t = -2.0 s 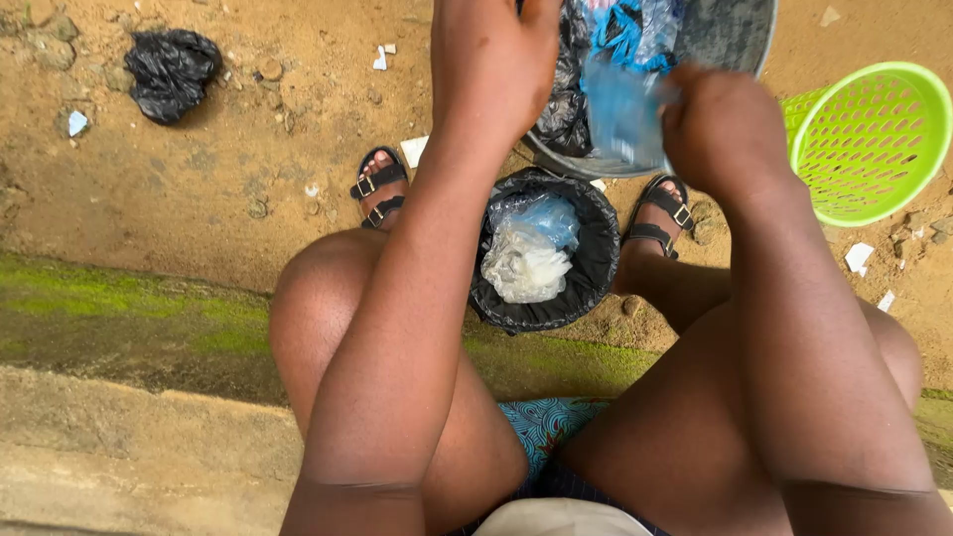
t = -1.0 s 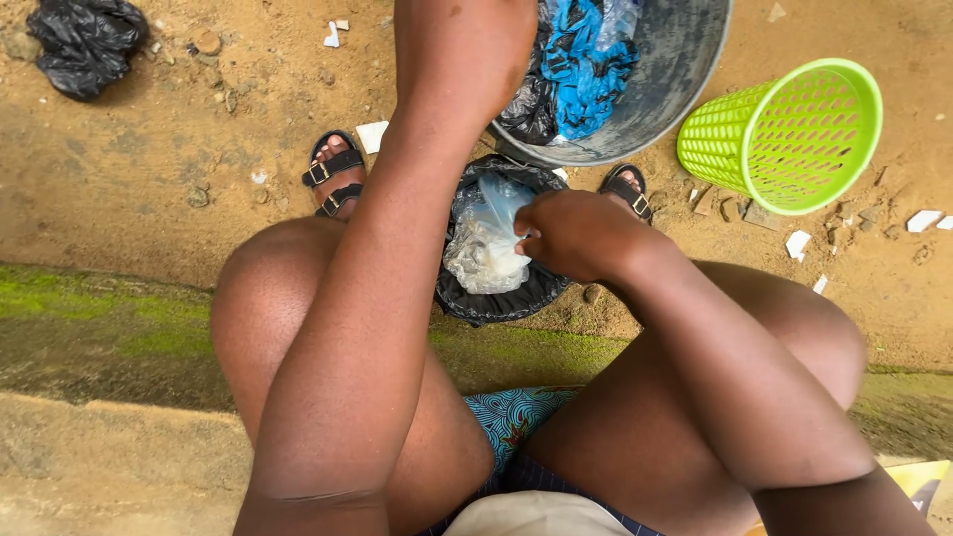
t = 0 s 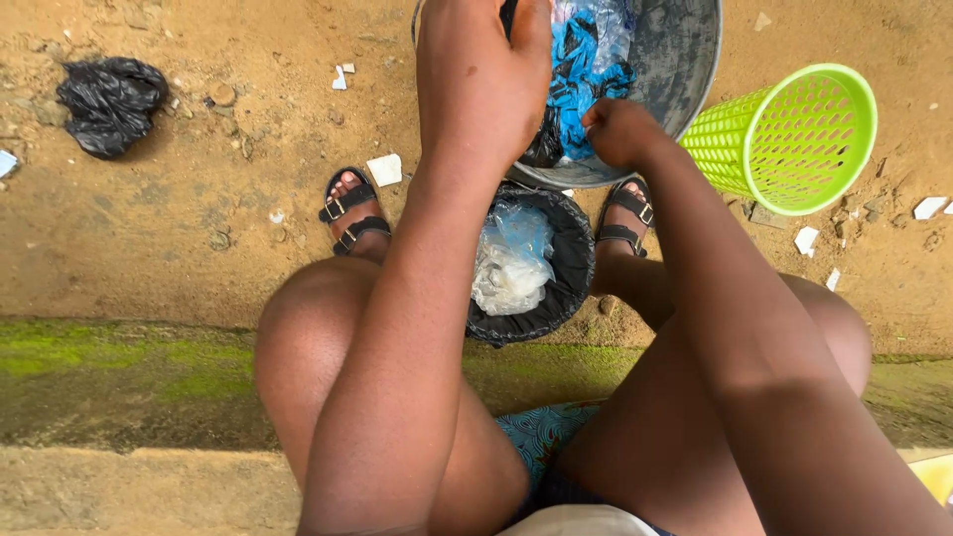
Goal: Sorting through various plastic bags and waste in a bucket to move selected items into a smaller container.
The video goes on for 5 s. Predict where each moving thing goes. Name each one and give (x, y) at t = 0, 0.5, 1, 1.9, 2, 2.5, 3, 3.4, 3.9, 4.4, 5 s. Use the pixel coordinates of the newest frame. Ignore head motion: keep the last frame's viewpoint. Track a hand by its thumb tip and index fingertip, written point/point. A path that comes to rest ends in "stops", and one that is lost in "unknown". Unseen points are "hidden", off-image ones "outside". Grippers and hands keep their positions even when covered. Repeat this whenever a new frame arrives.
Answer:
blue and black striped plastic bag: (576, 82) (582, 73) (728, 36) outside outside (945, 39) (784, 32) (779, 52) (849, 6) (786, 31) outside
left hand: outside/(521, 7) outside (557, 5)/(557, 0) (676, 69)/(658, 61) (679, 74)/(663, 60) (646, 81)/(634, 76) (579, 33)/(579, 41) outside (621, 34)/(602, 32) (601, 1)/(600, 8) outside/(563, 2)
right hand: (591, 128)/(586, 122) (565, 129)/(565, 123) (776, 69)/(780, 45) (817, 13)/(833, 10) (811, 18)/(832, 11) (810, 17)/outside (668, 116)/(672, 98) (679, 78)/(710, 39) (725, 42)/(762, 3) (648, 84)/(672, 32) (755, 35)/outside

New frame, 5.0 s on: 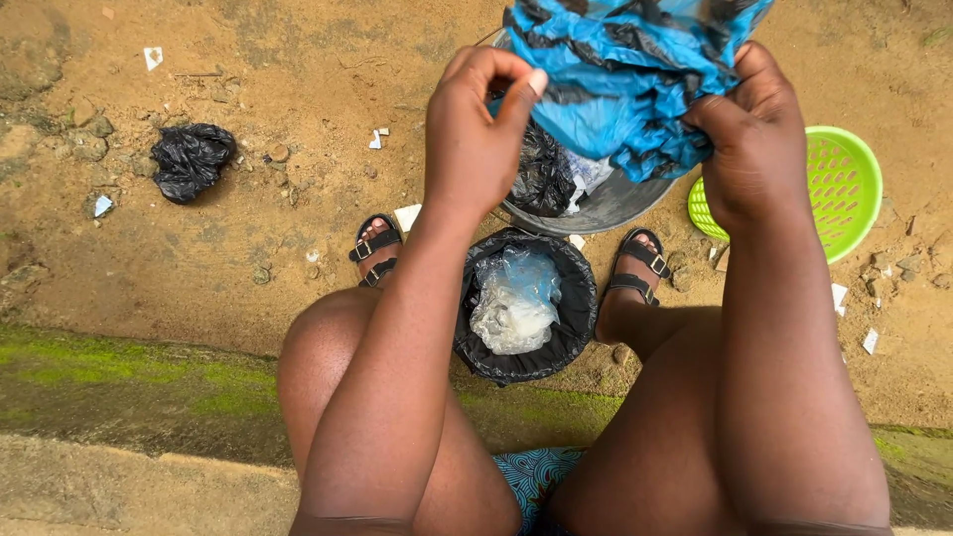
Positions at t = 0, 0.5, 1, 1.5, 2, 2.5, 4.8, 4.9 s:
blue and black striped plastic bag: (625, 74) (632, 75) (649, 77) (649, 74) (660, 77) (618, 97) (523, 303) (511, 300)
left hand: (539, 79)/(523, 86) (503, 55)/(506, 61) (517, 56)/(502, 39) (484, 95)/(505, 46) (498, 73)/(505, 59) (524, 82)/(522, 63) unknown
right hand: (688, 107)/(691, 43) (707, 97)/(719, 50) (720, 98)/(734, 63) (720, 96)/(736, 63) (738, 93)/(748, 34) (668, 111)/(679, 85) (502, 320)/(497, 298) (502, 316)/(499, 298)

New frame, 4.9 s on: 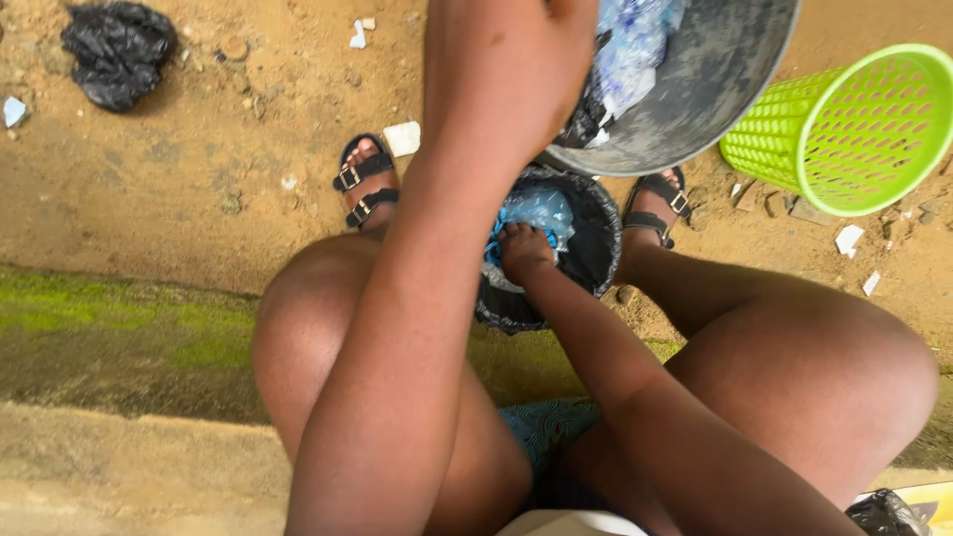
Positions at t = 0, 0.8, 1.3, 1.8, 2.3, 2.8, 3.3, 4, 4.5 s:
blue and black striped plastic bag: (518, 238) (553, 236) (529, 256) stops
clear printed water sachet: (637, 33) (637, 33) (637, 33) outside hidden hidden hidden hidden hidden
left hand: outside outside outside outside outside outside (704, 62)/(675, 65) (739, 82)/(750, 20) (729, 37)/(710, 40)
right hand: (509, 256)/(505, 236) (484, 248)/(482, 228) (608, 15)/(601, 5) outside outside (847, 84)/(863, 46) outside (926, 24)/(928, 23) (930, 22)/(924, 24)

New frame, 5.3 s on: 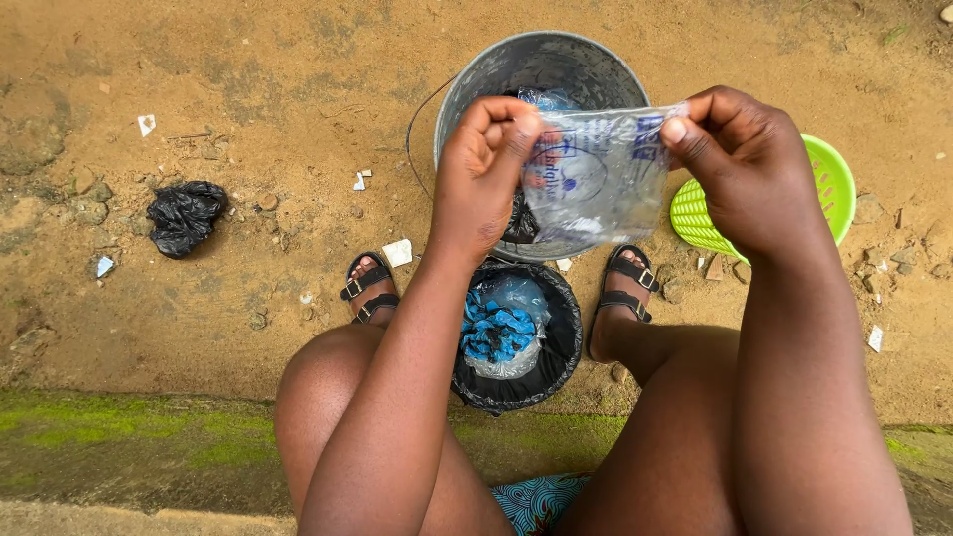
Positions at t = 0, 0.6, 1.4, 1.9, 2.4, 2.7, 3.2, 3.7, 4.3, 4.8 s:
clear printed water sachet: (596, 174) (561, 167) (594, 82) (599, 78) (630, 74) (567, 89) (527, 96) (515, 138) (505, 176) (505, 182)
left hand: (530, 121)/(534, 115) (521, 119)/(526, 119) (563, 164)/(564, 149) (555, 151)/(553, 147) (540, 138)/(537, 127) (554, 142)/(559, 135) (549, 130)/(550, 133) (549, 133)/(551, 143) (564, 156)/(555, 146) (571, 157)/(558, 157)
right hand: (666, 131)/(663, 131) (652, 141)/(650, 118) (670, 122)/(666, 118) (684, 114)/(682, 108) (696, 109)/(693, 104) (667, 128)/(662, 121) (666, 111)/(689, 100) (571, 184)/(600, 131) (613, 159)/(621, 152) (605, 164)/(618, 146)

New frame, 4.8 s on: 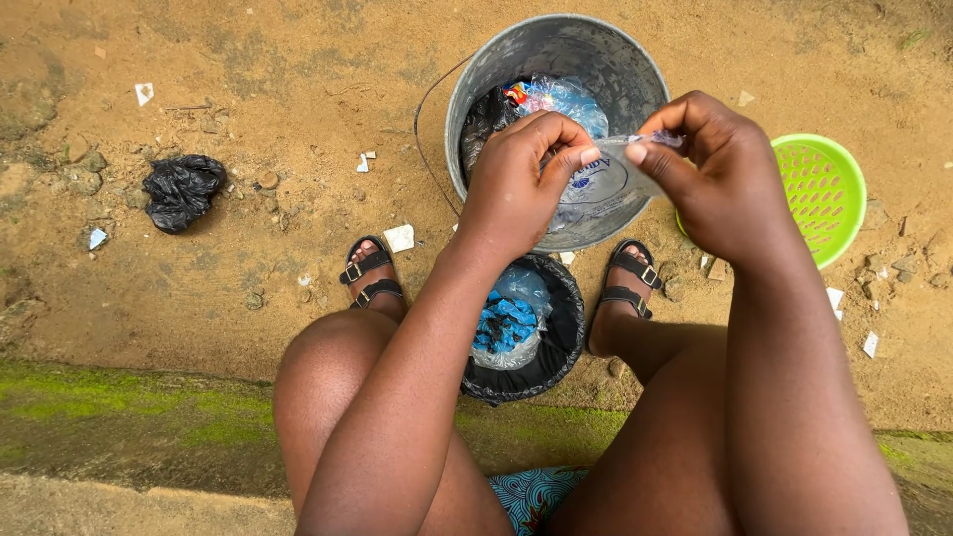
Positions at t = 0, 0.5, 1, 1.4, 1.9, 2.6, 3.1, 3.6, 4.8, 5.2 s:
clear printed water sachet: (608, 179) (607, 186) (603, 186) (600, 191) (601, 191) (594, 189) (603, 190) (594, 194) (590, 204) (587, 184)
left hand: (594, 150)/(579, 149) (586, 141)/(578, 150) (597, 148)/(591, 151) (603, 154)/(605, 149) (598, 155)/(594, 156) (587, 138)/(585, 143) (608, 152)/(609, 138) (585, 138)/(584, 135) (590, 142)/(591, 149) (576, 133)/(583, 135)
right hand: (627, 159)/(641, 141) (630, 153)/(637, 149) (624, 159)/(625, 155) (612, 168)/(609, 166) (605, 163)/(617, 163) (608, 155)/(615, 132) (617, 152)/(620, 145) (600, 158)/(606, 158) (598, 158)/(614, 161) (608, 138)/(617, 117)

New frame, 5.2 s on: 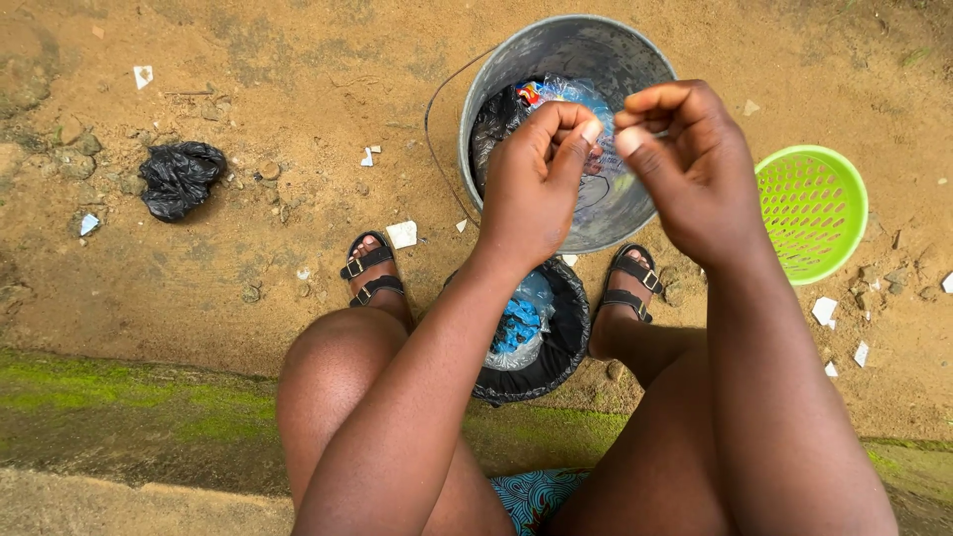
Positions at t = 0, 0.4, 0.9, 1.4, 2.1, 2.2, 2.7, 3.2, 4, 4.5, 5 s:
clear printed water sachet: (599, 182) (604, 185) (605, 192) (609, 198) (604, 185) (607, 184) (611, 189) (607, 187) (617, 159) (580, 106) (562, 128)
left hand: (590, 129)/(597, 131) (596, 133)/(605, 134) (609, 144)/(607, 142) (613, 156)/(606, 153) (591, 128)/(597, 125) (592, 126)/(597, 124) (612, 144)/(609, 153) (601, 135)/(607, 139) (584, 129)/(592, 141) (527, 90)/(544, 100) (534, 97)/(545, 106)
right hand: (624, 136)/(634, 114) (624, 137)/(625, 138) (619, 153)/(621, 144) (618, 158)/(625, 156) (628, 141)/(633, 131) (630, 142)/(635, 125) (638, 138)/(644, 133) (628, 151)/(637, 142) (681, 107)/(689, 83) (654, 148)/(678, 107) (617, 181)/(626, 138)

